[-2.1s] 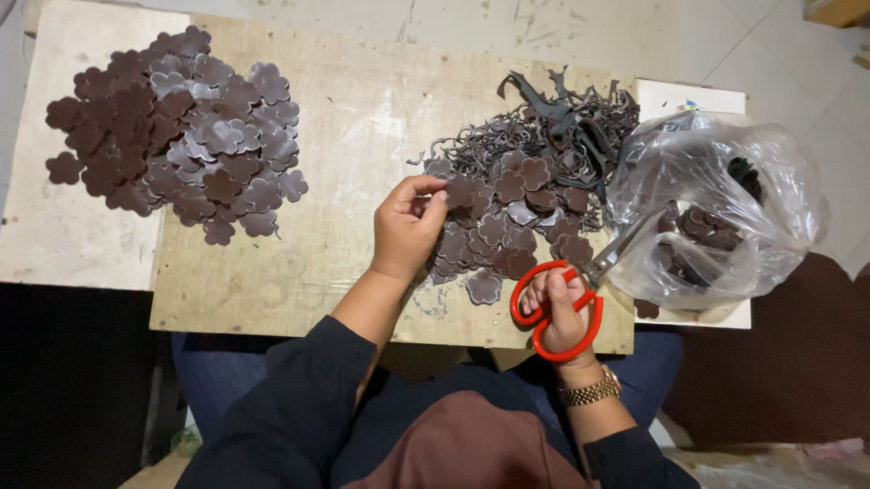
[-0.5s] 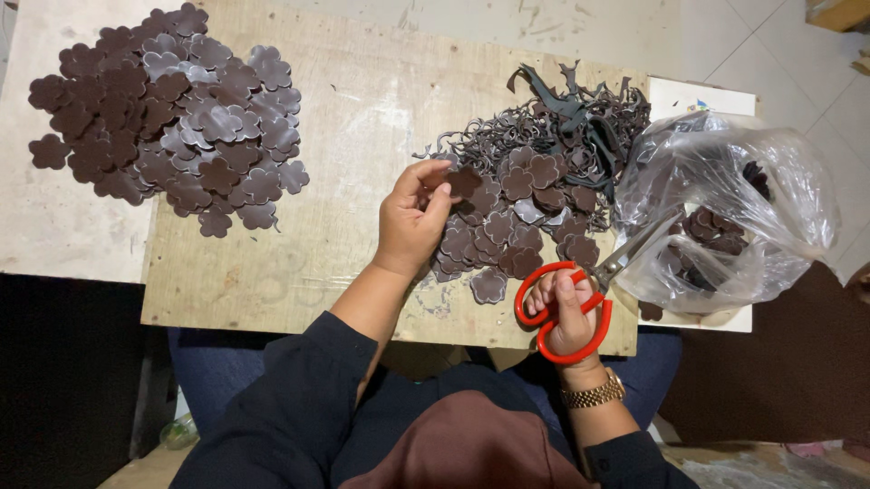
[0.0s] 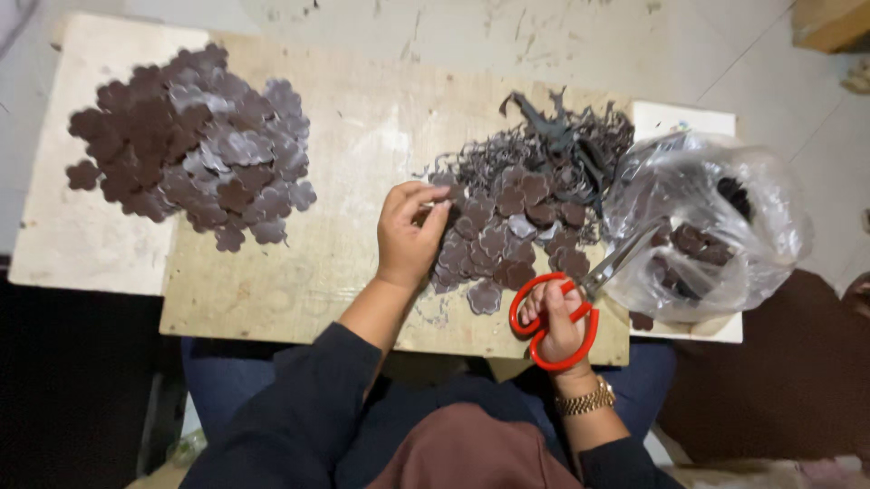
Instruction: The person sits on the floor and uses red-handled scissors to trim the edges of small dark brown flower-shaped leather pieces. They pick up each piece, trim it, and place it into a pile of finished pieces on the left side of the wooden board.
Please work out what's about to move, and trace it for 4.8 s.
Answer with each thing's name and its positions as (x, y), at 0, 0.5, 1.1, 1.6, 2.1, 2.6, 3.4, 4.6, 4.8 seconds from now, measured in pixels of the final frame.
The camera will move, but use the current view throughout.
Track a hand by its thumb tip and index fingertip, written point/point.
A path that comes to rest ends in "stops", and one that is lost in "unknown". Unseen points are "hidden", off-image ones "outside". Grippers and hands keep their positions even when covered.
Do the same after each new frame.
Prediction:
red-handled scissors: (585, 289) (570, 283) (568, 306) (559, 312) (542, 308) (540, 310) (539, 310) (523, 305) (523, 306)
dark brown leather flower piece: (453, 196) (502, 207) (545, 230) (544, 239) (527, 253) (522, 258) (519, 255) (495, 250) (492, 250)
left hand: (438, 206)/(437, 193) (481, 212)/(491, 198) (525, 232)/(527, 223) (538, 254)/(522, 239) (531, 259)/(524, 242) (519, 253)/(504, 249) (517, 253)/(505, 251) (491, 243)/(481, 241) (490, 240)/(482, 240)
right hand: (550, 287)/(540, 299) (540, 296)/(532, 303) (541, 332)/(514, 315) (541, 342)/(509, 332) (527, 348)/(500, 335) (524, 354)/(494, 340) (555, 335)/(503, 338) (530, 322)/(505, 341) (530, 325)/(510, 345)

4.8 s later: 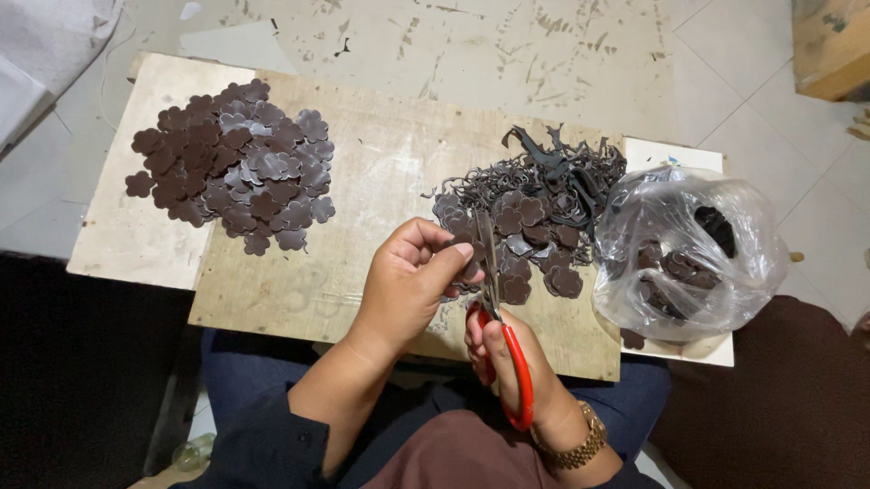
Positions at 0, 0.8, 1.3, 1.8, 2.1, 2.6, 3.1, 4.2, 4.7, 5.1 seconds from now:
dark brown leather flower piece: (464, 257) (453, 239) (457, 251) (458, 249) (456, 247) (457, 256) (452, 255) (453, 259) (461, 269) (466, 279)
left hand: (462, 247)/(456, 248) (454, 251)/(446, 237) (460, 258)/(452, 242) (462, 258)/(452, 243) (459, 258)/(449, 241) (461, 265)/(453, 247) (454, 263)/(442, 244) (454, 263)/(447, 255) (466, 277)/(458, 268) (470, 287)/(468, 282)
right hand: (494, 325)/(478, 348) (484, 328)/(477, 354) (491, 334)/(475, 352) (490, 332)/(480, 353) (488, 332)/(478, 353) (487, 342)/(468, 351) (486, 339)/(474, 356) (483, 340)/(467, 353) (491, 341)/(460, 348) (493, 350)/(452, 352)

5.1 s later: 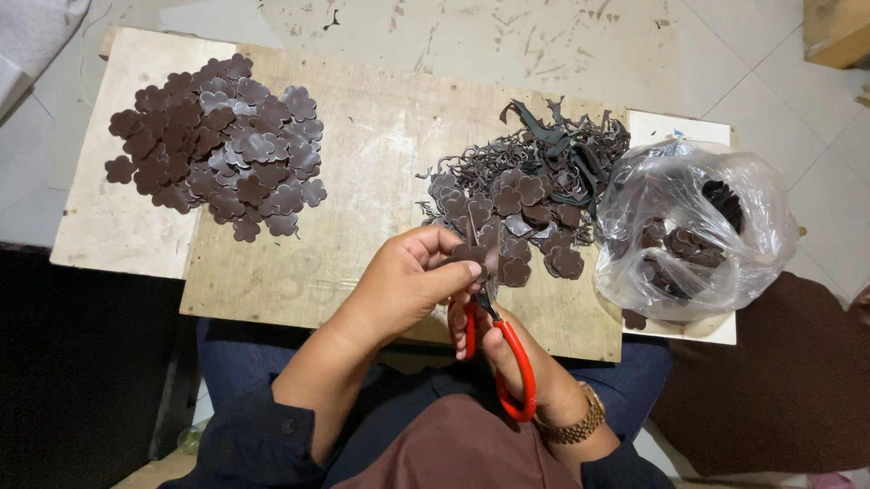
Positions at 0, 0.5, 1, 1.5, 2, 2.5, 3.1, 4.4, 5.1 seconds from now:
dark brown leather flower piece: (468, 261) (468, 258) (476, 255) (471, 252) (466, 252) (459, 253) (449, 250) (434, 229) (441, 228)
left hand: (471, 268)/(470, 263) (472, 263)/(469, 266) (479, 260)/(472, 264) (472, 253)/(467, 255) (467, 252)/(463, 254) (462, 246)/(464, 248) (450, 239)/(455, 243) (439, 236)/(439, 226) (444, 235)/(453, 222)
right hand: (495, 332)/(455, 334) (494, 323)/(459, 329) (492, 318)/(459, 323) (492, 315)/(461, 326) (488, 308)/(469, 328) (488, 308)/(472, 331) (483, 313)/(473, 339) (471, 312)/(471, 340) (488, 304)/(466, 325)

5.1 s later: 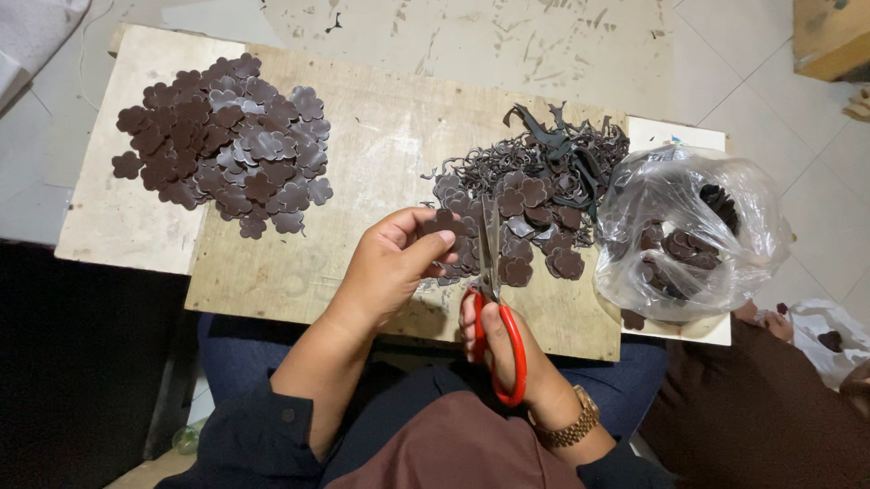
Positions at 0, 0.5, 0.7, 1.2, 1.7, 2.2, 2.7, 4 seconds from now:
red-handled scissors: (491, 295) (477, 299) (479, 301) stops
dark brown leather flower piece: (443, 228) (446, 242) (447, 248) (448, 251) (449, 252) (447, 253) (441, 254) (447, 248)
left hand: (446, 235)/(455, 223) (449, 245)/(448, 245) (453, 252)/(448, 256) (457, 256)/(451, 259) (456, 257)/(450, 260) (455, 258)/(449, 260) (451, 254)/(449, 251) (441, 250)/(449, 248)
right hand: (489, 303)/(466, 325) (482, 321)/(458, 333) (482, 323)/(459, 337) (478, 332)/(460, 337) (479, 333)/(460, 337) (483, 328)/(466, 342) (481, 330)/(473, 348) (489, 342)/(459, 335)

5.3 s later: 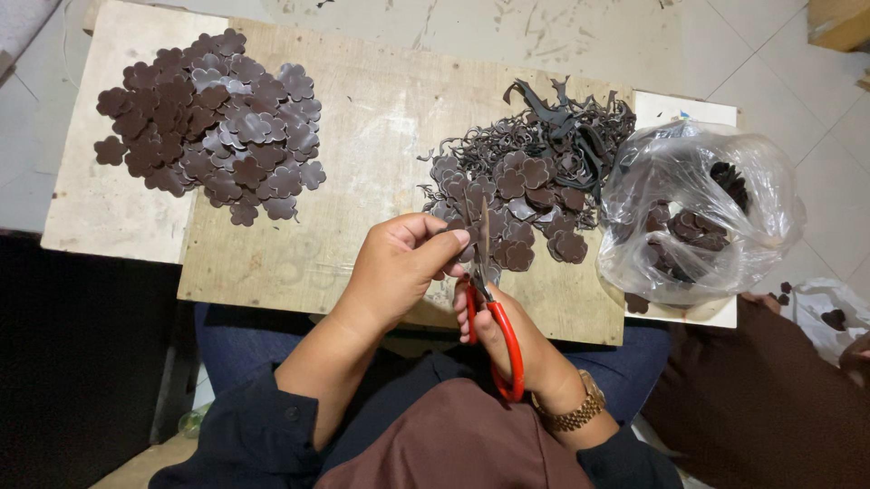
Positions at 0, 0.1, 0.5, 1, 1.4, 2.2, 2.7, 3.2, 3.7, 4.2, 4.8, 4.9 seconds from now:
dark brown leather flower piece: (459, 238) (461, 238) (462, 238) (459, 236) (447, 238) (439, 228) (439, 235) (440, 229) (436, 230) (442, 238) (452, 245) (453, 245)
left hand: (461, 236)/(460, 247) (463, 234)/(464, 246) (462, 236)/(463, 245) (458, 234)/(459, 244) (450, 238)/(449, 243) (443, 236)/(443, 224) (447, 243)/(440, 226) (445, 239)/(439, 222) (442, 240)/(434, 219) (446, 247)/(431, 223) (454, 254)/(442, 235) (454, 252)/(442, 239)
right hand: (482, 316)/(454, 306) (485, 314)/(457, 307) (484, 312)/(457, 309) (486, 305)/(467, 319) (483, 309)/(472, 327) (476, 304)/(468, 326) (480, 316)/(471, 328) (479, 309)/(473, 328) (478, 317)/(469, 331) (482, 319)/(468, 330) (484, 324)/(456, 324) (490, 325)/(457, 327)

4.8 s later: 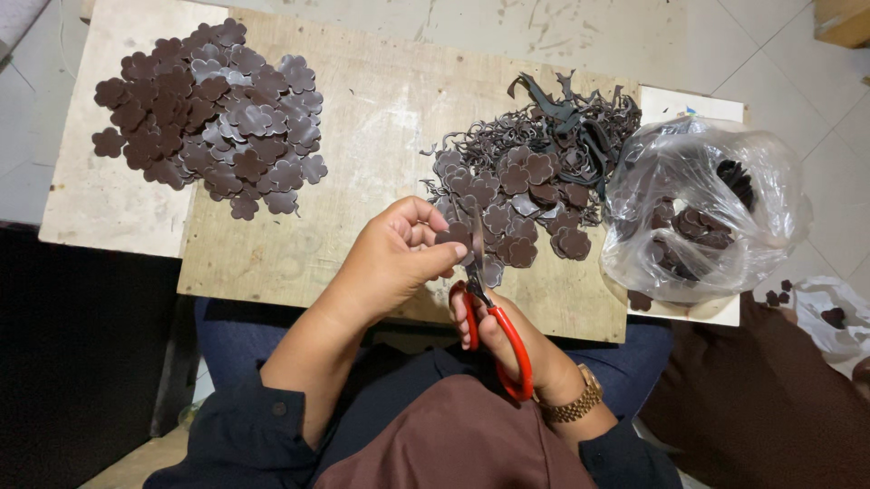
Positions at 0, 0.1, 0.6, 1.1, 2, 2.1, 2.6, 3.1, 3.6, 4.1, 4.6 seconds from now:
red-handled scissors: (480, 293) (480, 292) (485, 292) (484, 290) (503, 273) (506, 272) (571, 266) (580, 257) (575, 267) stops
dark brown leather flower piece: (455, 240) (457, 241) (464, 246) (464, 244) (454, 235) (456, 232) (458, 228) (283, 145) (253, 172) stops
left hand: (458, 250)/(446, 230) (458, 248)/(446, 234) (465, 250)/(461, 246) (464, 250)/(463, 247) (452, 243)/(453, 224) (450, 242)/(456, 219) (421, 229)/(446, 214) (281, 148)/(280, 145) (448, 291)/(395, 215) (504, 244)/(448, 151) (498, 281)/(489, 255)
right hand: (488, 320)/(459, 320) (493, 321)/(459, 323) (500, 321)/(458, 315) (494, 310)/(459, 318) (503, 281)/(483, 299) (506, 281)/(486, 300) (576, 273)/(545, 283) (571, 263)/(549, 274) (558, 266)/(543, 278) stops

